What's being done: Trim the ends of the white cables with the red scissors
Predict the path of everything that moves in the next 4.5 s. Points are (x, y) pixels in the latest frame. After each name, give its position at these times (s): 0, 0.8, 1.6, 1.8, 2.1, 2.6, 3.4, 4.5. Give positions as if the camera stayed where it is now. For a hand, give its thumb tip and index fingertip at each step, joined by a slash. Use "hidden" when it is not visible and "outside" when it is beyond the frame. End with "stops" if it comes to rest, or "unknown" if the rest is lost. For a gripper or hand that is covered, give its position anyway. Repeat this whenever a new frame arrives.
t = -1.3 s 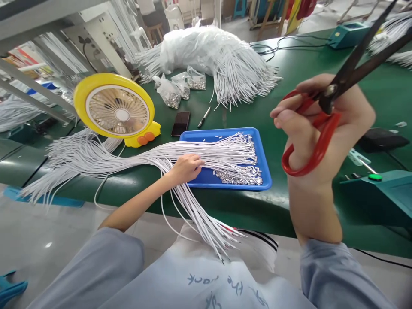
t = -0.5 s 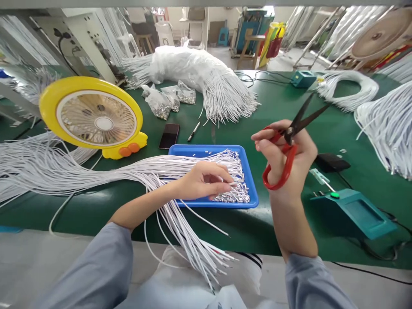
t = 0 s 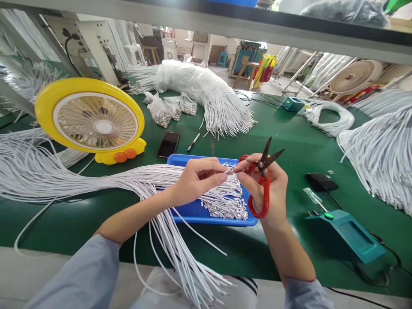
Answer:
red-handled scissors: (261, 170) (260, 170) (256, 170) (256, 170) (246, 172) (232, 175) (231, 175) (231, 180)
white cable: (222, 173) (219, 168) (223, 181) (222, 181) (220, 169) (214, 167) (211, 169) (210, 172)
left hand: (230, 177)/(232, 178) (228, 170)/(226, 172) (235, 177)/(235, 185) (233, 177)/(235, 184) (227, 168)/(228, 172) (223, 165)/(222, 174) (223, 167)/(225, 174) (221, 171)/(227, 176)
right hand: (236, 172)/(246, 162) (236, 171)/(245, 161) (233, 172)/(242, 160) (232, 171)/(242, 161) (230, 171)/(237, 158) (221, 176)/(223, 163) (222, 178)/(220, 165) (221, 183)/(218, 169)

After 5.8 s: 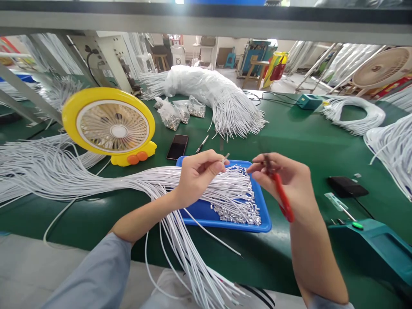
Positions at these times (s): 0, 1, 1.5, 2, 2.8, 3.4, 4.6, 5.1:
red-handled scissors: (274, 176) (263, 184) (266, 176) (268, 181) (260, 157) (259, 162) (291, 171) (259, 169)
white cable: (220, 162) (232, 182) (234, 177) (233, 181) (241, 248) (229, 234) stops
white cable: hidden hidden hidden hidden hidden hidden (232, 187) (228, 168)
left hand: (226, 164)/(231, 168) (242, 185)/(236, 182) (243, 176)/(238, 188) (243, 182)/(237, 182) (262, 256)/(263, 255) (216, 201)/(217, 203) (246, 197)/(247, 197) (240, 175)/(237, 170)
right hand: (246, 172)/(249, 163) (241, 183)/(248, 173) (239, 177)/(251, 166) (243, 183)/(251, 171) (255, 162)/(253, 154) (253, 167)/(250, 159) (264, 166)/(273, 157) (239, 168)/(247, 158)

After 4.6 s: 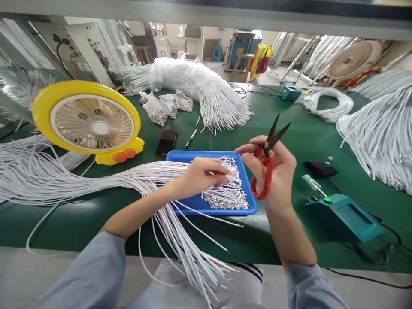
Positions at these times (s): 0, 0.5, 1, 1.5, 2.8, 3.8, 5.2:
red-handled scissors: (266, 153) (240, 154) (236, 157) (237, 159) (229, 158) (225, 161) (237, 156)
white cable: (218, 174) (215, 157) (212, 158) (214, 158) (210, 152) (208, 155) (214, 160)
left hand: (230, 182)/(232, 182) (224, 162)/(222, 158) (221, 159)/(218, 156) (220, 157)/(220, 160) (215, 152)/(218, 152) (218, 156)/(221, 156) (227, 161)/(219, 164)
right hand: (243, 151)/(251, 142) (223, 155)/(230, 146) (219, 160)/(225, 148) (217, 161)/(225, 149) (225, 162)/(219, 152) (223, 166)/(213, 155) (220, 158)/(223, 147)

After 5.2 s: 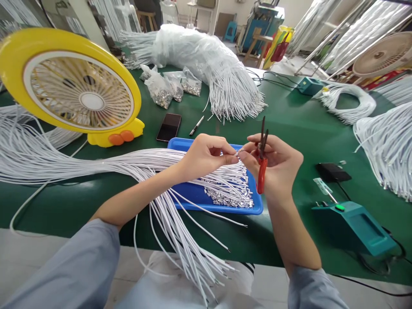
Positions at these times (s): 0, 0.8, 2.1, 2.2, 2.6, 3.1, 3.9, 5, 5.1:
red-handled scissors: (262, 154) (269, 150) (249, 146) (251, 144) (252, 140) (254, 138) (279, 139) (260, 147) (266, 145)
white cable: (229, 155) (229, 154) (233, 226) (232, 225) (227, 221) stops
white cable: hidden hidden hidden hidden hidden hidden (241, 188) (229, 146) (227, 144)
left hand: (249, 160)/(236, 161) (248, 163)/(234, 160) (239, 237)/(239, 245) (236, 243)/(233, 250) (225, 293)/(223, 299) (211, 182)/(209, 184) (258, 198)/(257, 193) (236, 149)/(234, 149) (234, 146)/(234, 146)
right hand: (238, 154)/(245, 141) (246, 148)/(252, 137) (250, 149)/(244, 143) (252, 149)/(245, 142) (251, 146)/(248, 137) (251, 145)/(247, 136) (261, 136)/(265, 127) (239, 148)/(246, 136) (244, 144)/(251, 133)

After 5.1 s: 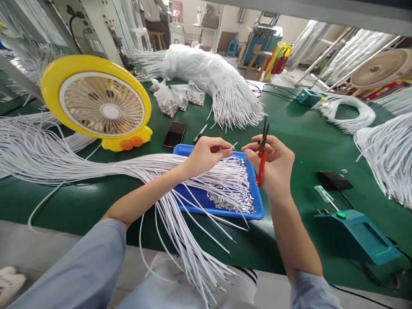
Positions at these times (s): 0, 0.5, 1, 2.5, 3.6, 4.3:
red-handled scissors: (263, 152) (265, 150) (259, 156) (260, 158) (241, 162) (236, 164)
white cable: (229, 150) (229, 151) (229, 156) (230, 154) (222, 151) (217, 155)
left hand: (234, 152)/(235, 153) (236, 153)/(236, 155) (245, 162)/(235, 161) (237, 157)/(238, 160) (230, 149)/(229, 157) (227, 156)/(229, 160)
right hand: (243, 150)/(249, 141) (245, 147)/(253, 138) (237, 155)/(246, 144) (237, 156)/(249, 143) (230, 165)/(230, 152) (227, 167)/(226, 156)

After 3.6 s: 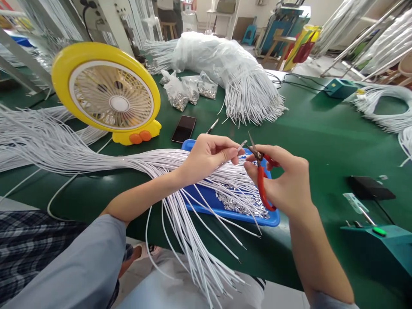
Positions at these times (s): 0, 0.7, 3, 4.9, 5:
red-handled scissors: (259, 163) (252, 165) hidden hidden (274, 142)
white cable: (237, 150) (231, 154) (246, 156) (246, 170) (248, 173)
left hand: (249, 148)/(246, 157) (242, 156)/(244, 160) (252, 162)/(256, 163) (248, 180)/(256, 178) (247, 181)/(255, 177)

